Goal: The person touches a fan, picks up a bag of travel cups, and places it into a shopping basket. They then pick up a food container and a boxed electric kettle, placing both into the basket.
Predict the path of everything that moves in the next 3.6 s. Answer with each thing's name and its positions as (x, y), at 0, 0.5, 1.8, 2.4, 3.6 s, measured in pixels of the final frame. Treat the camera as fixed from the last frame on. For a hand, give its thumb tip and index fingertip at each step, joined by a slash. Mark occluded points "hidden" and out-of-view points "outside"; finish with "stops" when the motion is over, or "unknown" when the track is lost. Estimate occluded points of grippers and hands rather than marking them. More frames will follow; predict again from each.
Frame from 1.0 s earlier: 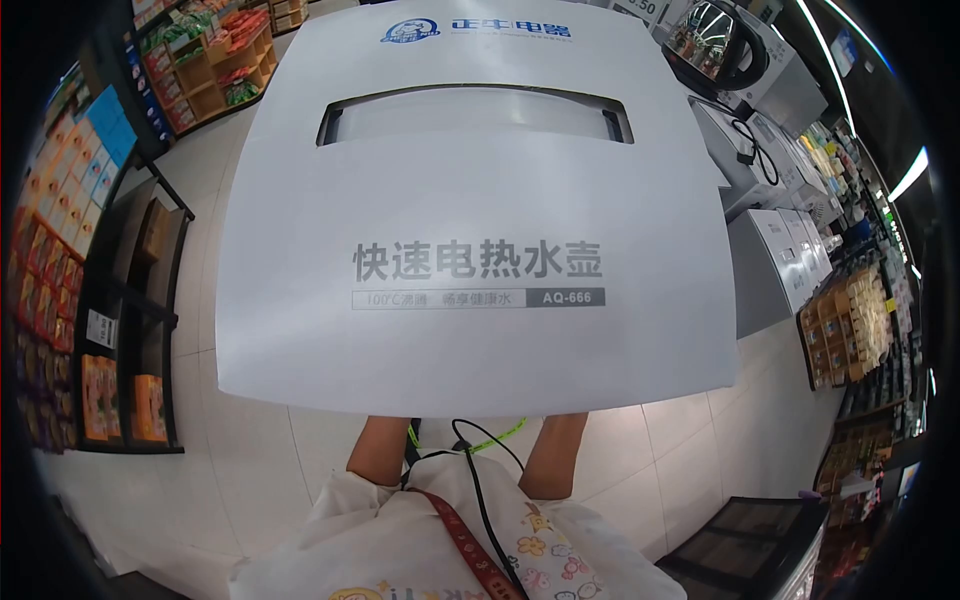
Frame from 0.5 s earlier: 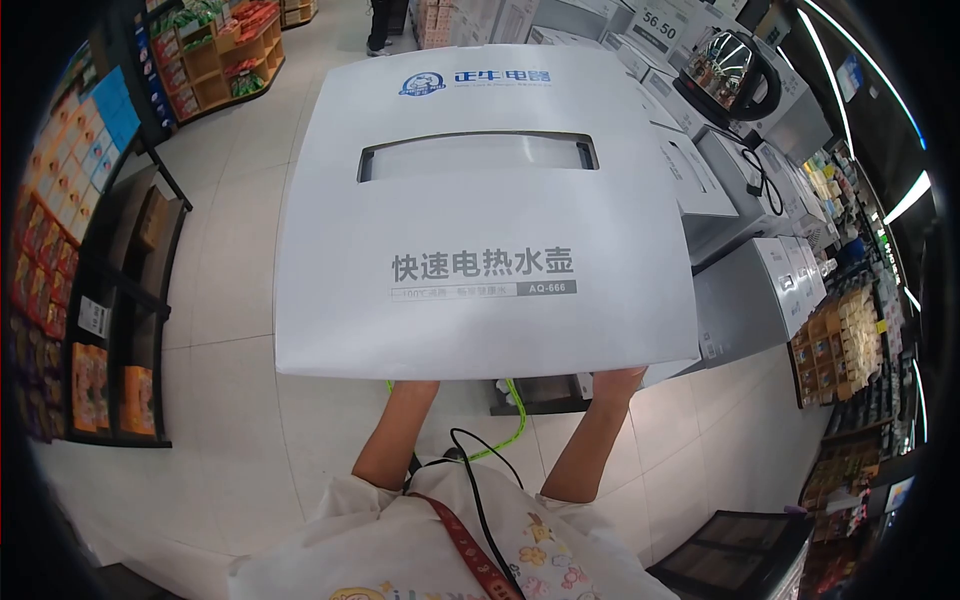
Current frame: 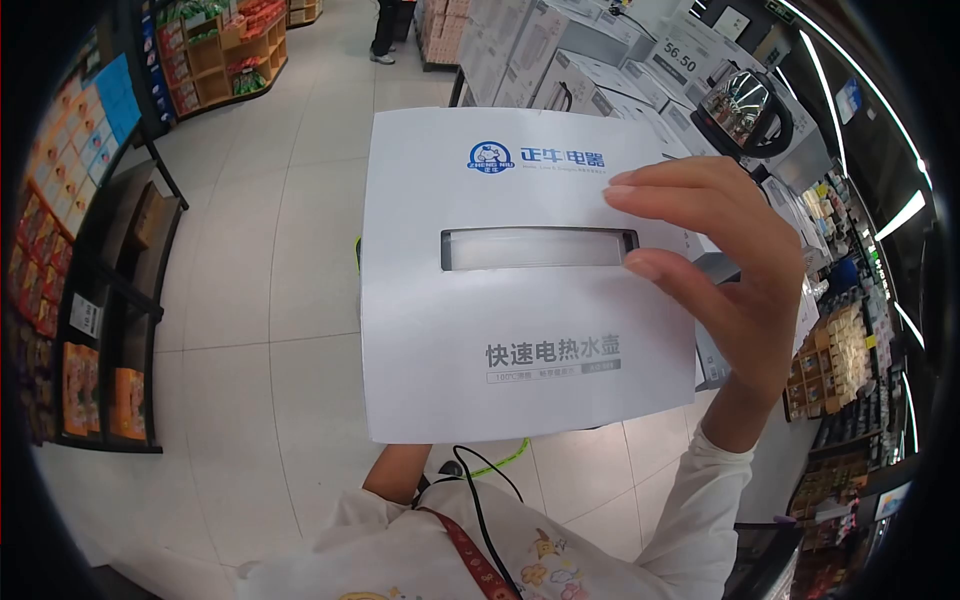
white boxed electric kettle: (528, 273) (499, 265) (334, 279) (392, 243) (401, 240)
left hand: (390, 303)/(423, 283) (359, 301)/(395, 281) (249, 280)/(277, 279) (338, 229)/(341, 221) (386, 214)/(378, 220)
right hand: (640, 271)/(636, 205) (517, 255)/(495, 205) (435, 197)/(424, 222) (488, 213)/(472, 230) (436, 258)/(433, 270)

